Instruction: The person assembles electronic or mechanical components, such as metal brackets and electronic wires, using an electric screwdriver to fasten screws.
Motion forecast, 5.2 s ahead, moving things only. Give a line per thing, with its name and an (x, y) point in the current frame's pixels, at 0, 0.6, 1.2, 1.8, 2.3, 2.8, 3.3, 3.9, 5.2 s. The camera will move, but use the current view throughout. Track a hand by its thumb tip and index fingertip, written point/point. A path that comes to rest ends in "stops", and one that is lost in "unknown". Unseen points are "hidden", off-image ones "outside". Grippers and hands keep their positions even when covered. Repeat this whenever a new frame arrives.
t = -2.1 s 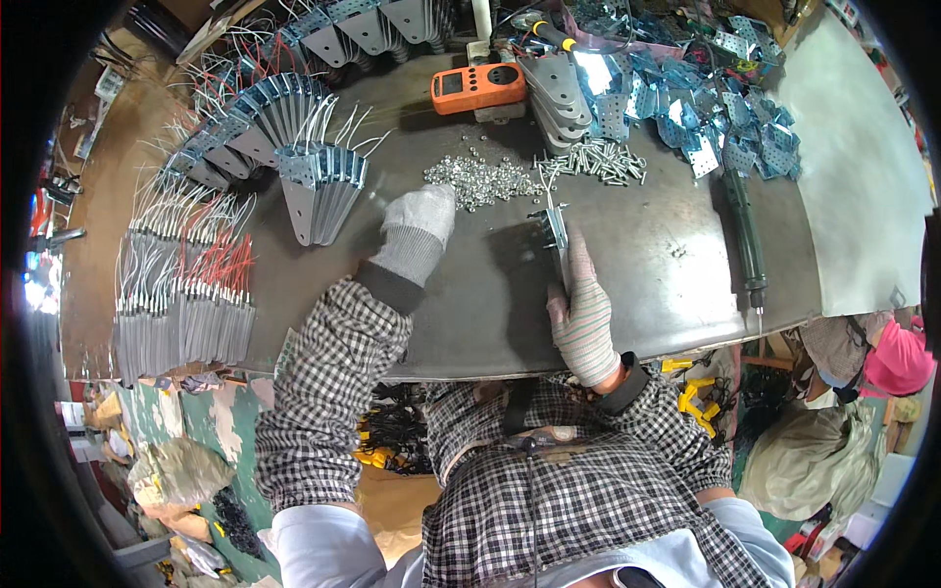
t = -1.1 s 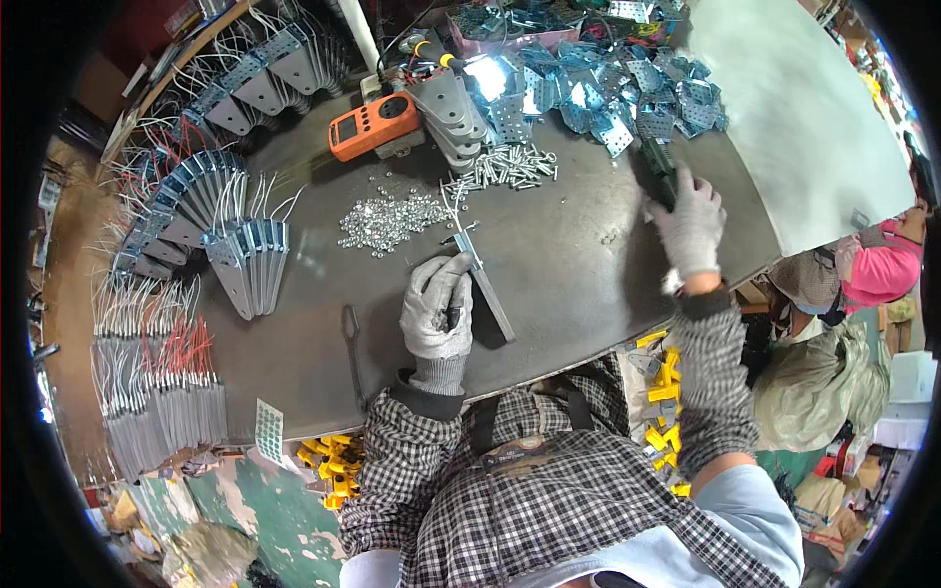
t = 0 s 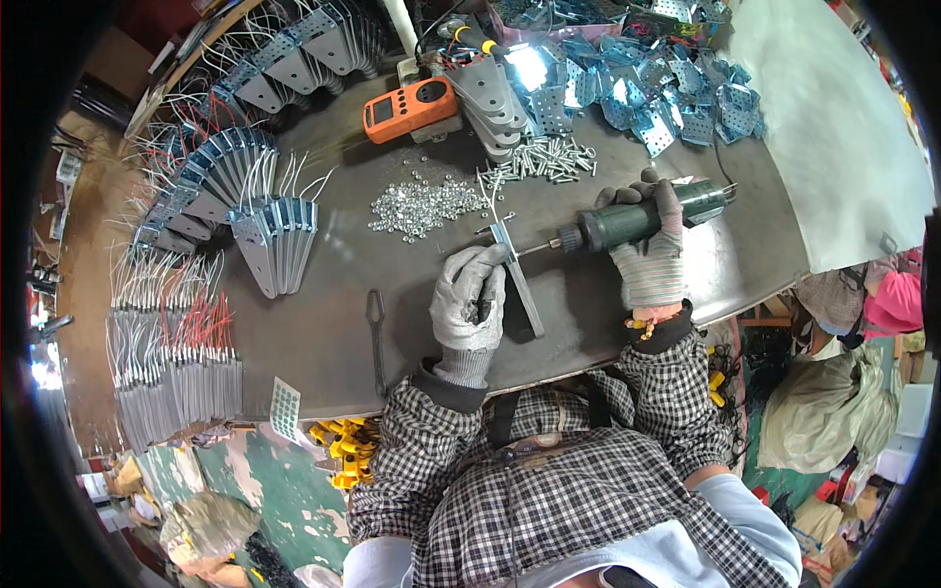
dark green electric screwdriver: (644, 219) (639, 216) (636, 208) (659, 228) (632, 223) (627, 225) (627, 226) (633, 227) (635, 180)
gray plate assembly with blue bracket and white wires: (516, 276) (516, 274) (511, 272) (501, 266) (510, 268) (512, 268) (512, 268) (515, 268) (500, 265)
left hand: (498, 270)/(500, 251) (519, 279)/(489, 239) (476, 244)/(497, 269) (509, 315)/(507, 302) (526, 305)/(502, 247) (399, 238)/(401, 237) (453, 258)/(467, 260) (496, 277)/(487, 266) (466, 267)/(474, 251)
right hand: (663, 187)/(654, 181) (657, 190)/(645, 180) (650, 180)/(644, 179) (695, 206)/(668, 181) (662, 195)/(639, 178) (657, 197)/(637, 180) (655, 197)/(634, 181) (658, 200)/(642, 189) (610, 187)/(586, 133)

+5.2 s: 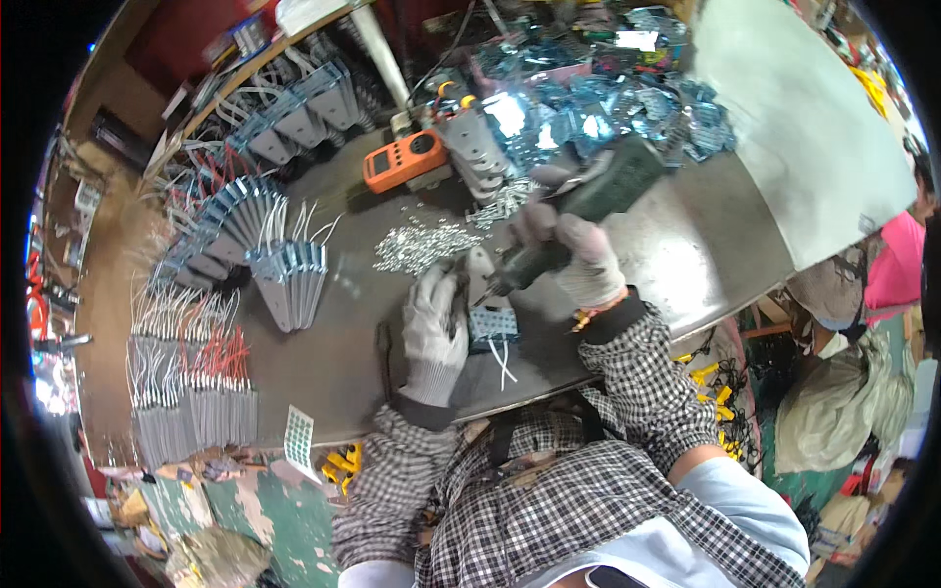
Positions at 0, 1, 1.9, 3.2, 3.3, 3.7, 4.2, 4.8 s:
dark green electric screwdriver: (582, 210) (703, 235) stops
gray plate assembly with blue bracket and white wires: (487, 297) (264, 295) (286, 191) (259, 200) stops
stack of gray plate assemblies with white wires: (291, 281) (285, 283) (293, 186) (277, 197) stops
gray tapered plate with red wires: hidden hidden hidden hidden hidden hidden (407, 309) (506, 331)
left hand: (459, 302)/(465, 287) (293, 296)/(239, 287) (284, 216)/(300, 206) (321, 260)/(297, 254) (328, 294)/(304, 283) (200, 426)/(183, 420) (404, 325)/(408, 280) (497, 314)/(508, 288)
right hand: (565, 218)/(546, 174) (529, 256)/(525, 206) (276, 207)/(317, 195) (285, 239)/(314, 208) (310, 254)/(336, 216) (442, 340)/(441, 289) (633, 169)/(648, 144) (530, 300)/(522, 281)

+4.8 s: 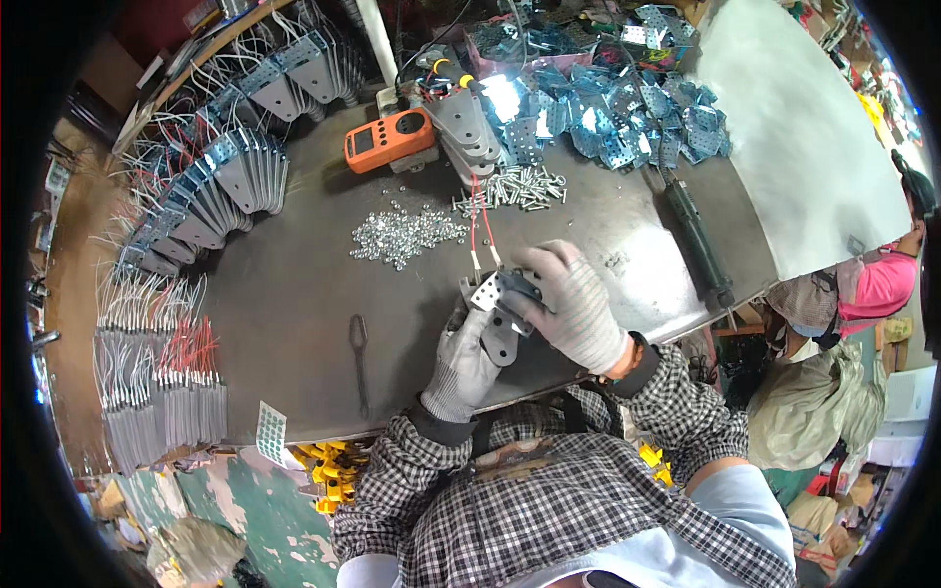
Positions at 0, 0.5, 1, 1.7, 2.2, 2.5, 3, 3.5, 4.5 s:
gray tapered plate with red wires: (494, 326) (469, 327) (464, 303) (461, 314) (463, 314) (482, 313) (512, 315) (617, 227) (542, 281)
blue perforated metal bracket: (501, 295) (457, 279) (456, 268) (453, 269) (452, 265) (473, 268) (497, 258) (610, 188) (521, 241)
small silver screw: hidden hidden (524, 189) (484, 279) hidden hidden hidden hidden hidden
left hand: (485, 309)/(497, 281) (439, 298)/(478, 296) (453, 288)/(462, 278) (442, 290)/(457, 282) (438, 293)/(469, 278) (467, 289)/(480, 280) (502, 294)/(512, 275) (585, 234)/(567, 229) (492, 240)/(486, 242)
right hand: (523, 296)/(515, 275) (540, 210)/(541, 198) (542, 216)/(537, 204) (494, 283)/(499, 265) (505, 227)/(501, 220) (485, 267)/(479, 249) (508, 279)/(500, 264) (606, 258)/(614, 200) (555, 297)/(538, 227)

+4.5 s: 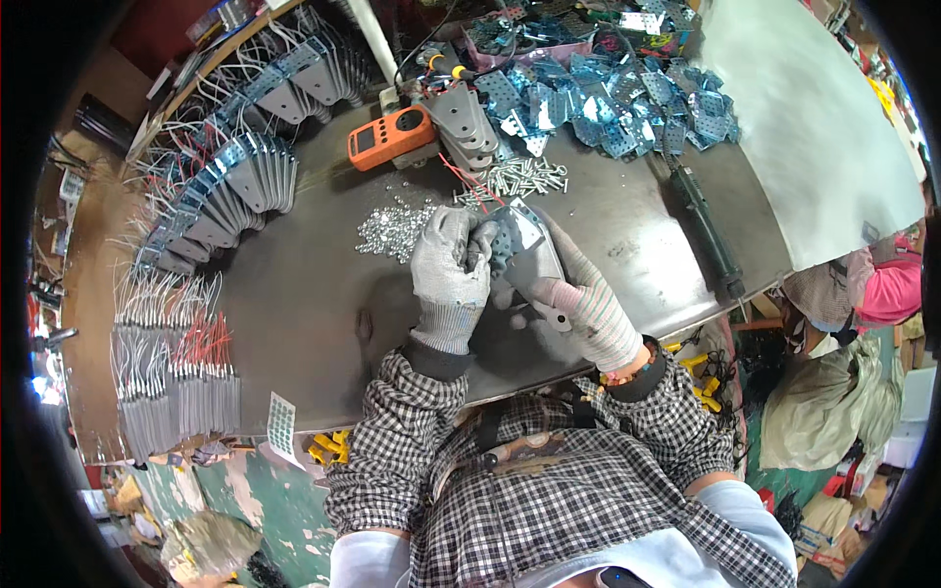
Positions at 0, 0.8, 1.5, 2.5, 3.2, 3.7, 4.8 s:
dark green electric screwdriver: (706, 228) (706, 228) (706, 228) (706, 228) (706, 228) (706, 216) (602, 230)
gray tapered plate with red wires: (537, 270) (515, 280) (494, 286) (488, 277) (484, 277) (490, 295) (487, 296)
blue perforated metal bracket: (515, 231) (485, 244) (487, 258) (477, 256) stops
left hand: (490, 231)/(484, 234) (461, 242)/(456, 235) (475, 240)/(471, 237) (440, 266)/(442, 268) (473, 285)/(465, 275) (472, 285)/(472, 262) (464, 292)/(438, 256)
right hand: (547, 286)/(535, 217) (523, 298)/(512, 229) (497, 315)/(497, 248) (499, 316)/(496, 253) (495, 320)/(492, 254) (699, 236)/(722, 207) (625, 198)/(611, 193)

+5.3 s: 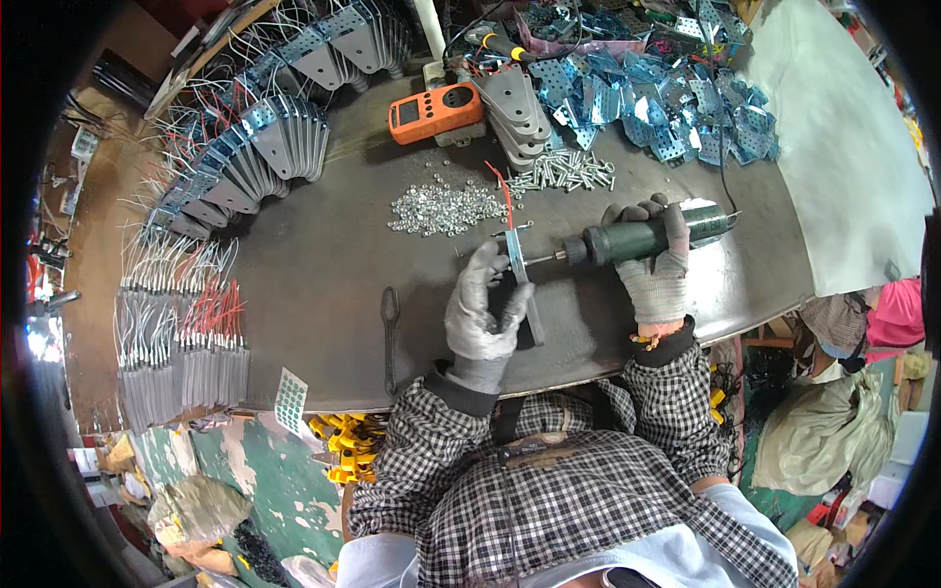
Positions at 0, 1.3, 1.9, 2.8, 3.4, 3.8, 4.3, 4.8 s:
gray tapered plate with red wires: (525, 288) (515, 268) (517, 274) (515, 271) (515, 272) (514, 272) (512, 274) (503, 275)
blue perforated metal bracket: (515, 253) (528, 297) (525, 295) (525, 300) (524, 303) (525, 302) (521, 304) (514, 310)
left hand: (519, 284)/(488, 245) (519, 321)/(508, 322) (536, 311)/(512, 258) (482, 274)/(482, 266) (501, 281)/(503, 267) (496, 280)/(496, 267) (499, 269)/(502, 273) (485, 267)/(492, 270)

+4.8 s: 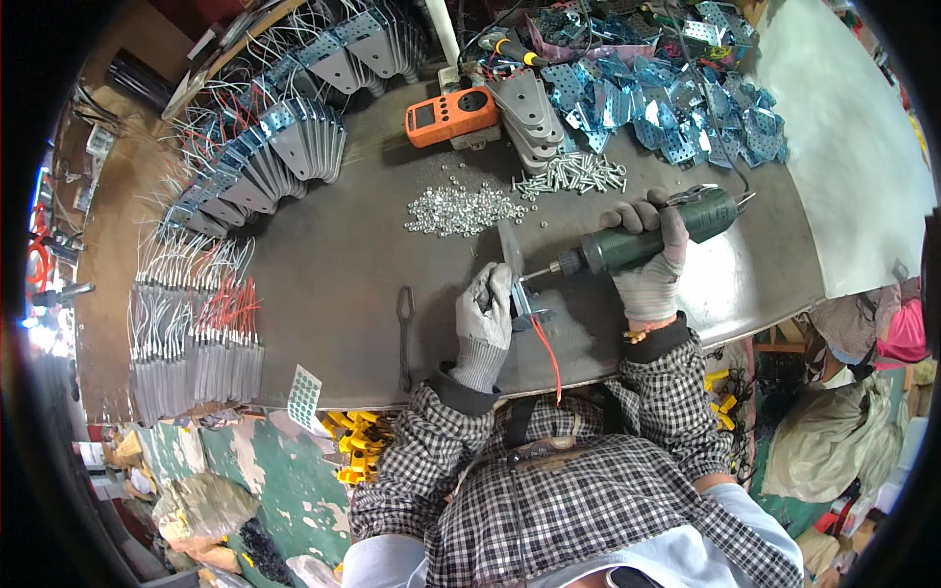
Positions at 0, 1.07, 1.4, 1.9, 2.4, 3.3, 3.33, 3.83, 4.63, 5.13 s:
dark green electric screwdriver: (654, 234) (713, 209) (716, 219) (721, 235) stops
gray tapered plate with red wires: (516, 275) (422, 222) (356, 237) stops
blue perforated metal bracket: (526, 309) (439, 198) (363, 209) stops
gray tapered plate with red wires: hidden hidden hidden (194, 366) (274, 308) (516, 296) (521, 293) (508, 285) (520, 279) (527, 281)
blue perforated metal bracket: hidden hidden hidden (664, 121) (617, 198) (514, 262) (517, 256) (501, 246) (512, 237) (518, 236)
small silver screw: hidden hidden hidden hidden hidden hidden hidden hidden (582, 181) (545, 240)
left hand: (498, 266)/(505, 270) (431, 252)/(411, 194) (349, 252)/(316, 225) (202, 356)/(188, 352) (272, 305)/(270, 264) (498, 274)/(506, 266) (502, 273)/(515, 266) (491, 265)/(512, 258) (504, 260)/(524, 248) (510, 261)/(526, 253)
right hand: (674, 208)/(660, 198) (721, 213)/(735, 192) (664, 133)/(655, 104) (680, 113)/(678, 104) (664, 188)/(659, 178) (595, 199)/(594, 191) (594, 198)/(592, 190) (608, 178)/(606, 168) (600, 196)/(593, 185) (562, 254)/(554, 234)

